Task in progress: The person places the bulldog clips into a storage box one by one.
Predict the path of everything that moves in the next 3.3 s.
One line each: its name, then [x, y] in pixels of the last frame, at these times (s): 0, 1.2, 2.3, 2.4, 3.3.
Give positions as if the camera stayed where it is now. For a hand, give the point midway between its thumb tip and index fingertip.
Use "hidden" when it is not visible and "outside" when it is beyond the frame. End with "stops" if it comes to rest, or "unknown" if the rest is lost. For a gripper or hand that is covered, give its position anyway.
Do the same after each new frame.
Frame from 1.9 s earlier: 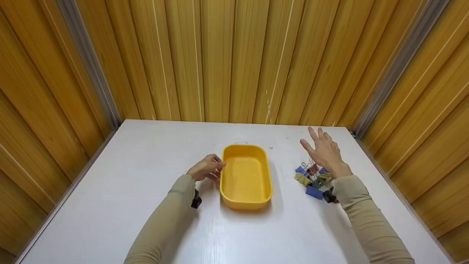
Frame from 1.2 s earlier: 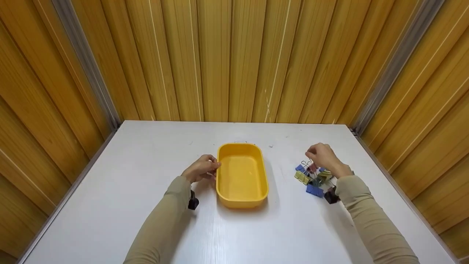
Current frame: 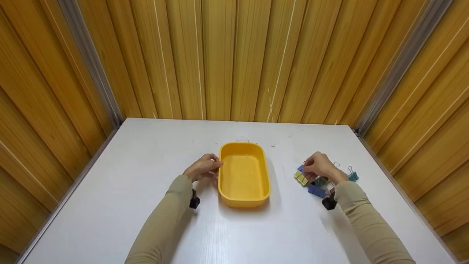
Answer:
yellow bulldog clip: [301, 178] [290, 164] [277, 157] [275, 156] [257, 157]
right hand: [307, 172] [299, 158] [285, 151] [283, 150] [266, 150]

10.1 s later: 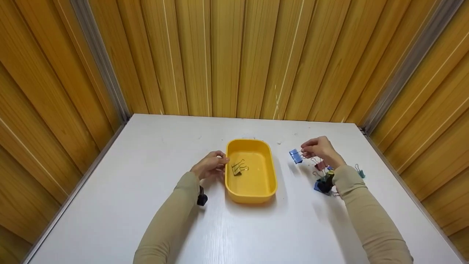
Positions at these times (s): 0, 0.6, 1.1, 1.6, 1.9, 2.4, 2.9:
blue bulldog clip: [296, 156] [289, 154] [283, 150] [272, 150] [266, 149] [257, 154] [250, 161]
right hand: [307, 150] [300, 147] [293, 145] [282, 144] [276, 143] [266, 147] [258, 155]

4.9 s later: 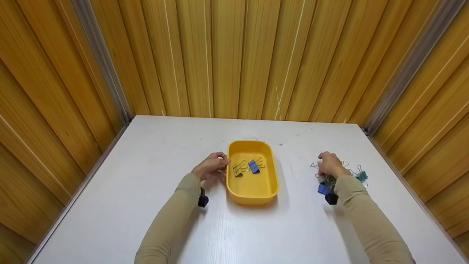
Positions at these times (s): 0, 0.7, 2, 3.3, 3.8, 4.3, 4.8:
pink bulldog clip: [321, 168] [315, 161] [291, 149] [263, 163] [260, 175] stops
right hand: [323, 165] [317, 159] [292, 148] [263, 162] [268, 156] [317, 157] [339, 177]

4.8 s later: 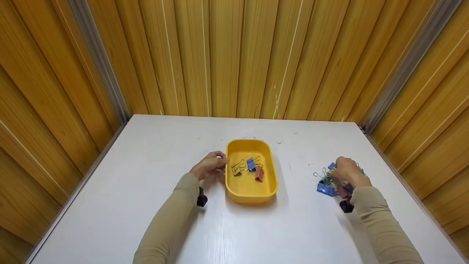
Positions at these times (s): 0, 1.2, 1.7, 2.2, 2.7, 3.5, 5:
yellow bulldog clip: [333, 174] [330, 164] [322, 159] [313, 156] [303, 153] [288, 148] [253, 152]
right hand: [338, 175] [335, 167] [326, 162] [318, 158] [307, 156] [291, 151] [256, 156]

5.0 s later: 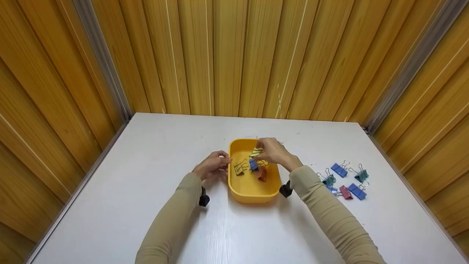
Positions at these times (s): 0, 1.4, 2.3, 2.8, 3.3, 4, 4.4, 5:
yellow bulldog clip: [256, 153] [247, 168] stops
green bulldog clip: [329, 180] [329, 180] [328, 177] [327, 173] [326, 164] [311, 156] [301, 154] [285, 150]
right hand: [258, 156] [321, 161] [329, 179] [327, 178] [326, 168] [311, 160] [301, 158] [286, 155]

